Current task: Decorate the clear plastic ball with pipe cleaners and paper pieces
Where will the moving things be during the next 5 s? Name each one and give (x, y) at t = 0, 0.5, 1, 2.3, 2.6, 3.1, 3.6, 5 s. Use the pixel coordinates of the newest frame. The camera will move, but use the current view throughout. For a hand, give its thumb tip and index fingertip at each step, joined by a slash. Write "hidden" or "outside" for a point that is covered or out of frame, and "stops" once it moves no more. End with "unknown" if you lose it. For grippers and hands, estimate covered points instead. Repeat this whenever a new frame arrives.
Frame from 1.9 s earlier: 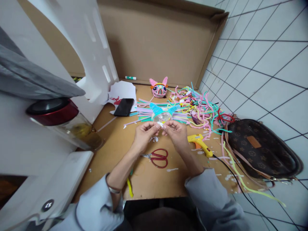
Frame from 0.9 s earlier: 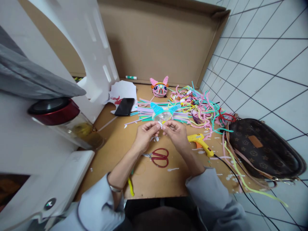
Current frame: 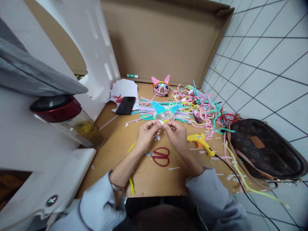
small white paper piece: (161, 123) (161, 123) (161, 123) (144, 114) (144, 113) (143, 113) (147, 115) (154, 119)
red-handled scissors: (157, 156) (157, 156) (157, 156) (157, 156) (153, 158) (161, 143) (161, 135) (159, 135)
left hand: (164, 124)/(161, 126) (163, 123)/(161, 125) (163, 122)/(160, 125) (149, 114)/(145, 117) (148, 113)/(145, 116) (148, 114)/(144, 116) (151, 115)/(148, 117) (158, 119)/(155, 123)
right hand: (164, 125)/(162, 128) (164, 126)/(163, 130) (162, 126)/(162, 128) (158, 153)/(158, 150) (158, 159)/(155, 157) (163, 147)/(157, 138) (155, 139)/(156, 129) (152, 136)/(153, 129)

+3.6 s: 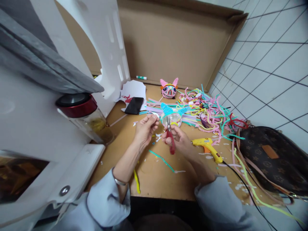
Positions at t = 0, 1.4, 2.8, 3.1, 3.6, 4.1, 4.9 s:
small white paper piece: (156, 116) (162, 120) (163, 119) (163, 119) (163, 120) (173, 132) (174, 136)
red-handled scissors: (170, 136) (167, 136) (169, 136) (170, 136) (171, 136) (185, 128) (184, 130)
left hand: (160, 116)/(157, 118) (167, 120)/(163, 124) (168, 120)/(164, 124) (168, 120)/(164, 123) (168, 121)/(164, 123) (175, 133)/(173, 136) (176, 137)/(175, 138)
right hand: (163, 140)/(164, 130) (160, 136)/(161, 130) (161, 136)/(162, 132) (162, 137)/(164, 133) (163, 139)/(166, 133) (174, 131)/(182, 122) (173, 133)/(180, 124)

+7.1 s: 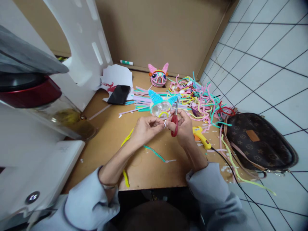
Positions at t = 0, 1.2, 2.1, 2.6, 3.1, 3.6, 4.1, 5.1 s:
small white paper piece: (165, 124) (165, 124) (163, 118) (163, 119) (163, 119) (147, 107) (152, 110) (153, 111)
red-handled scissors: (175, 119) (176, 119) (173, 121) (173, 121) (173, 120) (161, 129) stops
left hand: (166, 125)/(164, 127) (169, 126)/(165, 128) (165, 119)/(162, 122) (164, 119)/(161, 121) (165, 118)/(162, 124) (150, 105)/(147, 111) (155, 110)/(152, 113) (157, 110)/(154, 114)
right hand: (164, 123)/(171, 114) (164, 122)/(172, 114) (161, 123)/(169, 115) (161, 124)/(169, 116) (161, 123)/(169, 115) (148, 132)/(154, 121) (149, 129)/(153, 121) (154, 126)/(155, 122)

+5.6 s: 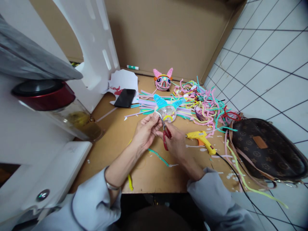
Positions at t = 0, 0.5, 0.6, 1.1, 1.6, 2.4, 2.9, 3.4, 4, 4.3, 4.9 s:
small white paper piece: (158, 115) (158, 115) (158, 114) (159, 116) (162, 117) (161, 117) (161, 119) (163, 124) (162, 125) (161, 126) (145, 109)
red-handled scissors: (166, 131) (166, 131) (166, 131) (166, 132) (168, 131) (168, 132) (170, 132) (170, 133) (170, 134) (170, 134) (155, 149)
left hand: (163, 114)/(159, 118) (163, 114)/(159, 118) (164, 115)/(159, 118) (163, 116)/(159, 117) (166, 118)/(162, 120) (166, 118)/(162, 120) (166, 119)/(162, 121) (168, 124)/(163, 128) (166, 125)/(162, 129) (165, 127)/(162, 131) (148, 109)/(145, 111)
right hand: (159, 131)/(158, 125) (160, 131)/(158, 126) (159, 130)/(158, 127) (158, 131)/(160, 127) (158, 130)/(161, 127) (161, 129)/(163, 131) (161, 131)/(165, 134) (161, 132)/(163, 129) (160, 134)/(163, 133) (160, 135)/(164, 136) (158, 154)/(155, 151)

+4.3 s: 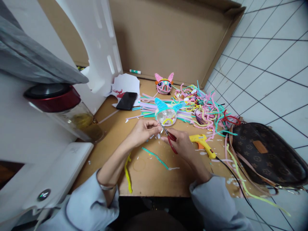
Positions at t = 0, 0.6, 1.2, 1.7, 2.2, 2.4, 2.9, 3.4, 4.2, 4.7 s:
small white paper piece: (161, 129) (145, 111) (154, 117) (161, 124) (166, 128) stops
red-handled scissors: (170, 137) (155, 152) (153, 161) (156, 159) stops
left hand: (165, 129)/(162, 133) (149, 112)/(146, 113) (156, 117)/(153, 119) (161, 124)/(161, 126) (168, 129)/(166, 130) (169, 128)/(166, 131) (171, 129)/(167, 130) (171, 130)/(167, 131) (167, 128)/(166, 129) (170, 128)/(167, 130)
right hand: (160, 137)/(164, 139) (158, 156)/(155, 153) (155, 164)/(153, 163) (166, 131)/(166, 135) (166, 130)/(167, 132) (166, 130)/(167, 132) (169, 129)/(168, 132) stops

